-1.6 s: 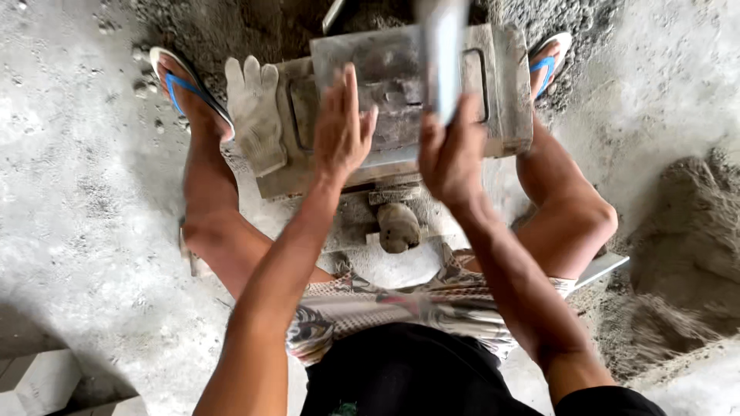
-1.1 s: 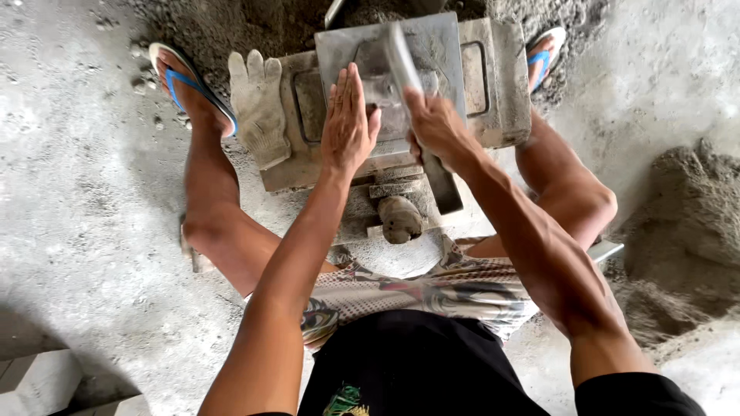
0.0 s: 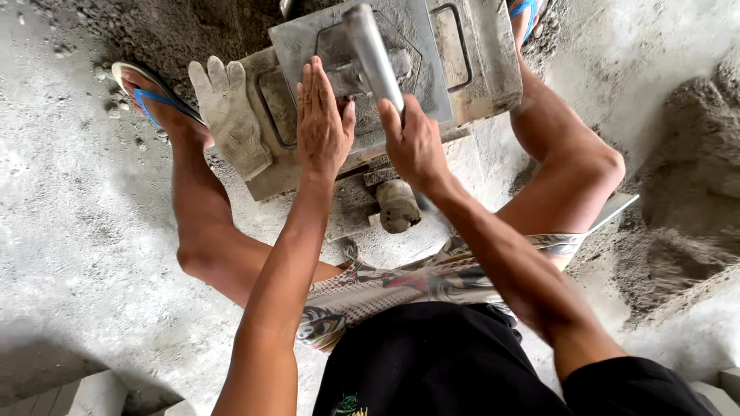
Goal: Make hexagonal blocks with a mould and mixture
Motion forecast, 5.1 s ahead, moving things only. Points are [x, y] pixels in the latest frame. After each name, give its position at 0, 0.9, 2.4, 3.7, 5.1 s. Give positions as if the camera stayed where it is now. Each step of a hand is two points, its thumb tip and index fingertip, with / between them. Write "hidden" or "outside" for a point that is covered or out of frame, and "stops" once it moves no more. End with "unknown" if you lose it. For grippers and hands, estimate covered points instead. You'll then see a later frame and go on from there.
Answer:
metal pipe: [391, 106] [402, 133] [490, 37] [497, 39] [497, 39]
square steel mould with handles: [361, 69] [361, 69] [365, 85] [409, 212] [378, 199]
hexagonal press lid with handle: [364, 67] [364, 67] [368, 85] [410, 216] [412, 221]
white work glove: [230, 116] [230, 116] [230, 116] [230, 116] [210, 61]
left hand: [352, 100]/[318, 66] [347, 96]/[316, 62] [256, 76]/[262, 76] [317, 201]/[327, 215] [240, 98]/[215, 75]
right hand: [383, 105]/[382, 126] [383, 121]/[387, 143] [473, 49]/[492, 31] [475, 165]/[450, 178] [291, 132]/[289, 147]

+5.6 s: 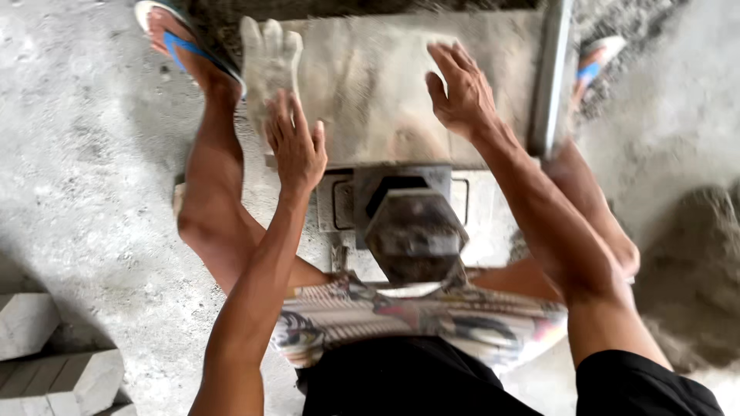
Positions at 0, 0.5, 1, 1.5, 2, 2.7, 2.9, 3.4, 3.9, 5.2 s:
hexagonal press lid with handle: [416, 238] [416, 237] [407, 232] [298, 96] [287, 94] stops
white work glove: [272, 72] [280, 122] [280, 122] [280, 122] [280, 122] [280, 122] [280, 122] hidden hidden hidden
hexagonal concrete block: [410, 203] [410, 203] [410, 203] [410, 203] [410, 203] [414, 213] [413, 155] hidden hidden [4, 353]
left hand: [322, 121]/[291, 92] [410, 266]/[414, 227] [399, 255]/[403, 224] [302, 118]/[286, 89] [351, 183]/[356, 170] [339, 181]/[364, 192] [307, 128]/[346, 137] unknown
right hand: [425, 74]/[427, 40] [427, 266]/[421, 239] [415, 253]/[412, 239] [309, 93]/[296, 93] [464, 155]/[451, 156] [464, 179]/[443, 186] [476, 113]/[450, 116] unknown

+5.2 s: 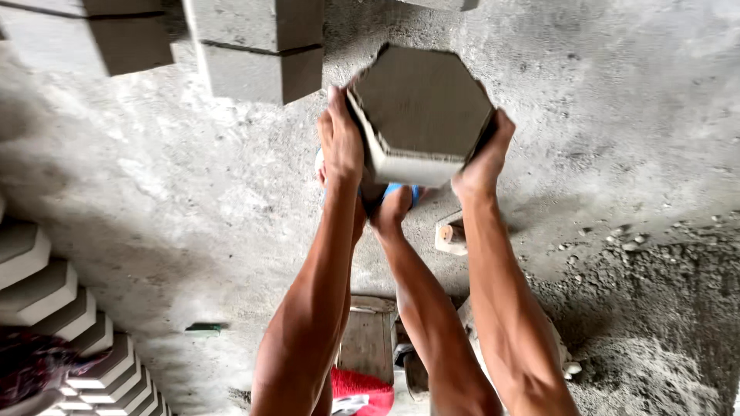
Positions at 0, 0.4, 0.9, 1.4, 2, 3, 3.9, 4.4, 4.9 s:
hexagonal concrete block: [419, 113] [412, 64] [414, 61] [413, 61] [416, 45] stops
dark hexagonal base plate: hidden [404, 112] [403, 97] [404, 98] [402, 94] [411, 88] [509, 358] outside outside
left hand: [336, 73]/[348, 79] [340, 47]/[339, 23] [335, 34]/[344, 36] [334, 31]/[342, 40] [329, 58]/[329, 49] [342, 61]/[345, 73] [481, 375]/[482, 326] outside outside
right hand: [502, 100]/[465, 89] [475, 42]/[459, 60] [481, 29]/[475, 55] [480, 34]/[471, 57] [451, 74]/[447, 61] [460, 83]/[465, 71] [530, 364]/[545, 342] outside outside

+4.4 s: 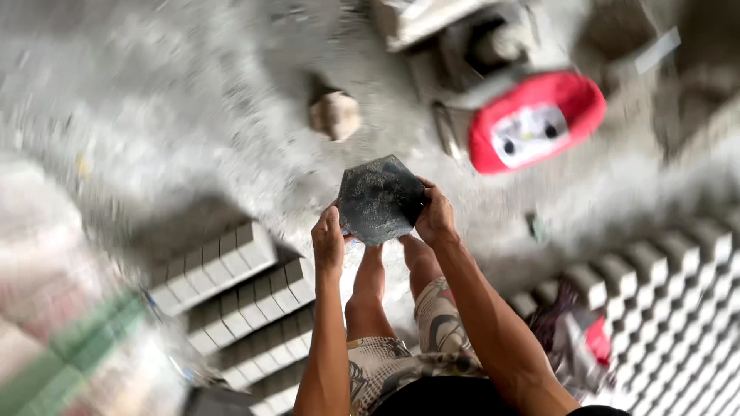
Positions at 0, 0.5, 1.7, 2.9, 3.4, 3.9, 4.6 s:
dark hexagonal base plate: [380, 200] [540, 249] [529, 212] [468, 167] [390, 19] outside outside
green scrub brush: [536, 226] [536, 226] [536, 226] [479, 210] [431, 42] outside outside
left hand: [333, 207]/[338, 201] [546, 233]/[535, 228] [514, 204]/[513, 207] [448, 170]/[444, 174] [353, 27]/[343, 25] outside outside
right hand: [424, 191]/[417, 176] [548, 267]/[548, 254] [509, 245]/[517, 236] [481, 210]/[479, 206] [452, 25]/outside outside outside

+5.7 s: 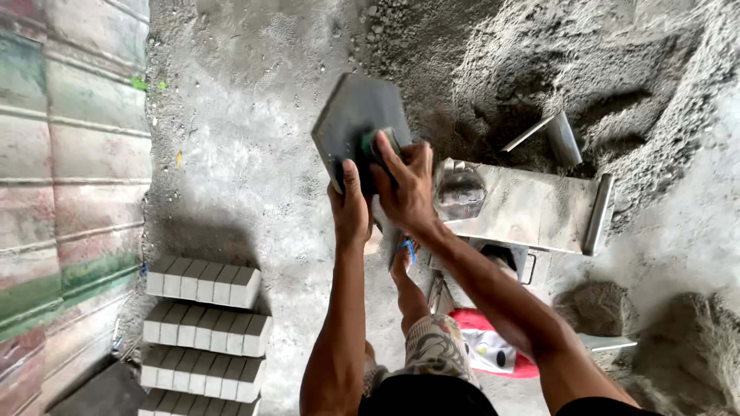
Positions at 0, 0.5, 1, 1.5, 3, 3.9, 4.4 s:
square steel mould with handles: [499, 261] [499, 261] [499, 261] [499, 261] [499, 261] [499, 261] [536, 266]
dark hexagonal base plate: [361, 129] [399, 170] [393, 240] [484, 365] [565, 236] [540, 214] [540, 214]
green scrub brush: [379, 146] [409, 102] [447, 341] outside hidden hidden hidden
left hand: [343, 157]/[343, 166] [380, 185]/[394, 199] [367, 240]/[360, 252] [484, 353]/[462, 351] [553, 222]/[537, 218] [450, 258]/[442, 260] [480, 250]/[475, 250]
right hand: [387, 140]/[387, 114] [396, 136]/[394, 108] [460, 332]/[452, 330] outside/[443, 414] [596, 241]/[590, 236] [542, 273]/[533, 275] [593, 259]/[593, 268]

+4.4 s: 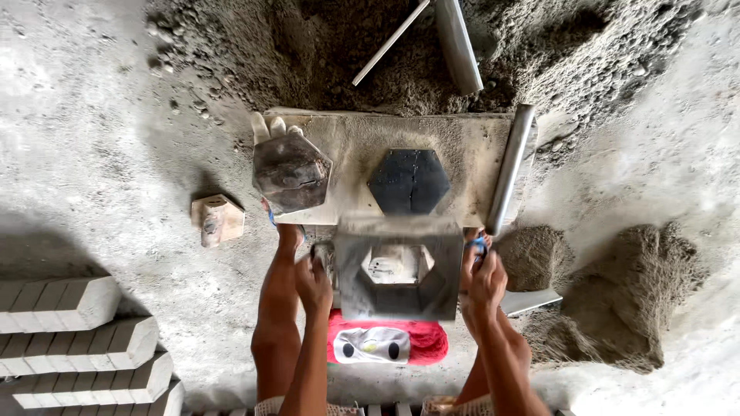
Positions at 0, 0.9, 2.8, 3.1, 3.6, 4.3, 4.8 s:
square steel mould with handles: [399, 268] [411, 182] hidden hidden [406, 174] stops
flat metal scraper: [391, 42] [391, 42] outside outside outside [357, 35] [373, 49]
wide metal scraper: [458, 46] [458, 46] outside outside outside [472, 27] [519, 44]
left hand: [316, 256]/[314, 253] [359, 183]/[342, 160] outside outside outside [356, 72]/[363, 41] [361, 104]/[363, 65]
right hand: [477, 251]/[478, 262] [504, 164]/[491, 166] outside outside outside [466, 44]/[461, 41] [492, 90]/[500, 67]

